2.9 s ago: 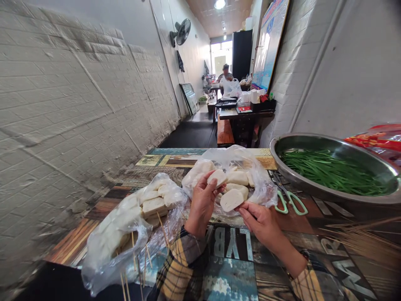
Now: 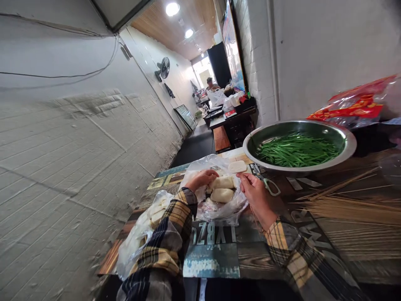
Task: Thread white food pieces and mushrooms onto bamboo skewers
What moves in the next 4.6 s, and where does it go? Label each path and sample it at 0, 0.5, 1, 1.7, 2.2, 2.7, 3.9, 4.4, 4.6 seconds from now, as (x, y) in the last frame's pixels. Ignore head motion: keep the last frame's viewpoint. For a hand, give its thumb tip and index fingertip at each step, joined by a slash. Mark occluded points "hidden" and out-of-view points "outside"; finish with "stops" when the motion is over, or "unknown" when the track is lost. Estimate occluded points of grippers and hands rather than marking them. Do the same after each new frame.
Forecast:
bamboo skewer with white bun slice: hidden (237, 167) (239, 166) (220, 182) (212, 197) (217, 201) stops

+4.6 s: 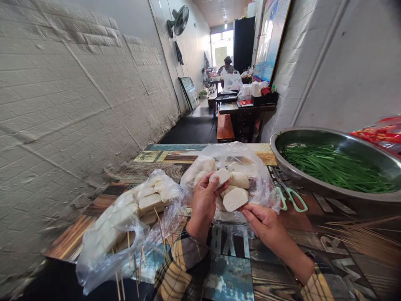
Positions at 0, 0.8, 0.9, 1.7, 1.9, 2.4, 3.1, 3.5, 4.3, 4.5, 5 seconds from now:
white bun slice: (220, 177) (225, 179) (226, 180) stops
left hand: (220, 177)/(218, 174) (224, 178)/(222, 176) (225, 179)/(224, 176) (228, 180)/(230, 176) (225, 180)/(226, 175) (225, 179)/(226, 175) (227, 180)/(228, 176) stops

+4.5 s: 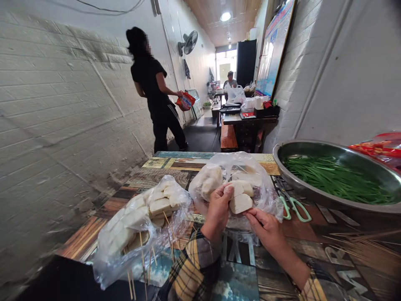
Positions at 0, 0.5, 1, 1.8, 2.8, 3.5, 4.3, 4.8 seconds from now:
bamboo skewer with white bun slice: (241, 203) (240, 202) (243, 204) (262, 188) (261, 189) (255, 194) (259, 193) (250, 199)
white bun slice: (236, 189) (236, 187) (238, 189) (258, 175) (256, 178) (248, 183) (252, 181) (243, 187)
small white bun piece: hidden hidden hidden (230, 181) (224, 177) (225, 182) (213, 174) (225, 180)
left hand: (234, 186)/(237, 184) (234, 186)/(237, 184) (238, 188)/(240, 184) (236, 189)/(236, 181) (225, 181)/(221, 171) (229, 184)/(224, 173) (216, 177)/(211, 168) (226, 182)/(223, 173)
right hand: (247, 214)/(242, 217) (248, 214)/(243, 217) (249, 212)/(245, 219) (267, 197)/(261, 202) (266, 199)/(260, 202) (260, 203)/(256, 209) (264, 201)/(259, 208) (257, 206)/(253, 214)

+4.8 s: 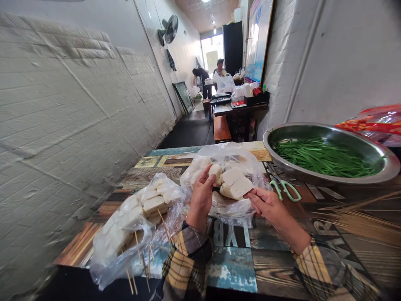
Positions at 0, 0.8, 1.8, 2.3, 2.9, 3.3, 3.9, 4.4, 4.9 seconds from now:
bamboo skewer with white bun slice: (241, 187) (236, 195) (236, 194) (236, 195) (234, 196) (229, 194) (231, 194) stops
white bun slice: (233, 176) (226, 184) (227, 183) (228, 184) (226, 185) stops
left hand: (216, 174)/(213, 165) (215, 173)/(214, 166) (218, 174)/(217, 168) (220, 175)/(220, 171) (219, 175)/(219, 170) (213, 173)/(213, 169) stops
right hand: (248, 193)/(245, 201) (242, 201)/(242, 210) (241, 200)/(244, 211) (241, 200)/(247, 212) (238, 200)/(244, 213) (239, 203)/(236, 208) stops

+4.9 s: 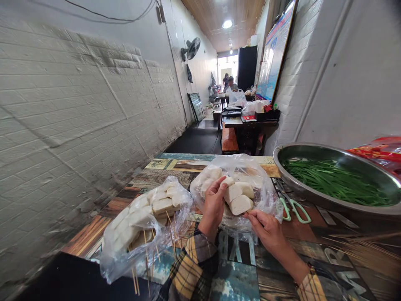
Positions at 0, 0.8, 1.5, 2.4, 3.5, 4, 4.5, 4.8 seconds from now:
bamboo skewer with white bun slice: (241, 205) (242, 206) (241, 204) hidden (139, 219) (138, 222) (134, 224) hidden
white bun slice: (234, 193) (235, 194) (234, 191) hidden (129, 213) (128, 216) hidden hidden
small white bun piece: (228, 182) (231, 183) (229, 182) hidden (120, 211) hidden hidden hidden
plastic bag of skewered bun slices: (146, 222) (146, 222) (146, 222) (146, 222) (119, 254) (119, 249) (124, 243) (140, 233)
left hand: (227, 183)/(226, 177) (231, 184)/(230, 179) (229, 184)/(228, 178) (163, 277)/(147, 240) (67, 258)/(93, 248) (58, 268)/(85, 258) (80, 285)/(100, 285) (59, 284)/(60, 291)

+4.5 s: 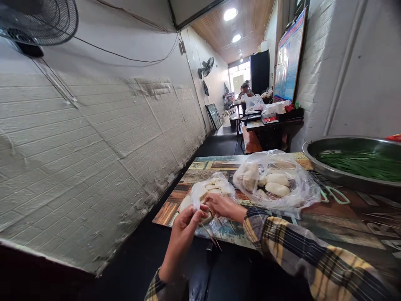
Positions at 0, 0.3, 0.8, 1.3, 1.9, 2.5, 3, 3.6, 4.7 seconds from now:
plastic bag of skewered bun slices: (207, 202) (208, 204) (211, 203) (217, 208) (219, 203) (219, 204) (221, 206) (221, 204) (222, 203)
left hand: (202, 212)/(207, 217) (191, 211)/(190, 216) (185, 210)/(188, 211) unknown
right hand: (208, 203)/(207, 206) (223, 185)/(224, 176) (227, 175)/(227, 176) (230, 197)/(226, 182) (241, 189)/(235, 186) (248, 204)/(251, 211) (258, 230)/(258, 230) (233, 220)/(232, 227) (243, 216)/(240, 219)

